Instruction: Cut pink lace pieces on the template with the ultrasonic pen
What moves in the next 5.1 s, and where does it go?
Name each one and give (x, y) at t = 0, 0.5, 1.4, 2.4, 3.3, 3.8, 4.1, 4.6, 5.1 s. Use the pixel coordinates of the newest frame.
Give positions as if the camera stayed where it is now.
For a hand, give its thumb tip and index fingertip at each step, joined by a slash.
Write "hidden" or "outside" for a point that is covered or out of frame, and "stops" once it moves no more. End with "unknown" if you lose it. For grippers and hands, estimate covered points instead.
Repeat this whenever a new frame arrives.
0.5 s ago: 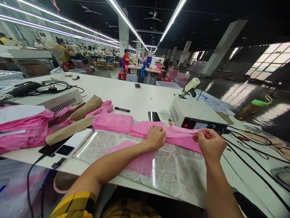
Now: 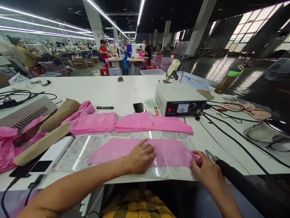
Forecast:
sheer pink fabric piece: (172, 124) (172, 124) (170, 124) (172, 153) (168, 149) (168, 148) (168, 148) (165, 148) (124, 153)
sheer pink fabric piece: hidden hidden (170, 125) (173, 154) (167, 150) (168, 150) (167, 149) (178, 158) (179, 159)
left hand: (149, 161)/(152, 159) (159, 130)/(158, 126) (163, 122)/(161, 120) (153, 157)/(153, 161) (187, 161)/(187, 164) (191, 163)/(190, 165) (189, 160)/(190, 162) (171, 133)/(170, 135) (111, 135)/(107, 141)
right hand: (193, 159)/(192, 153) (186, 136)/(186, 135) (172, 129)/(171, 127) (194, 163)/(185, 159) (198, 163)/(193, 155) (199, 162)/(194, 156) (200, 163)/(195, 155) (196, 168)/(192, 161) (152, 147)/(150, 143)

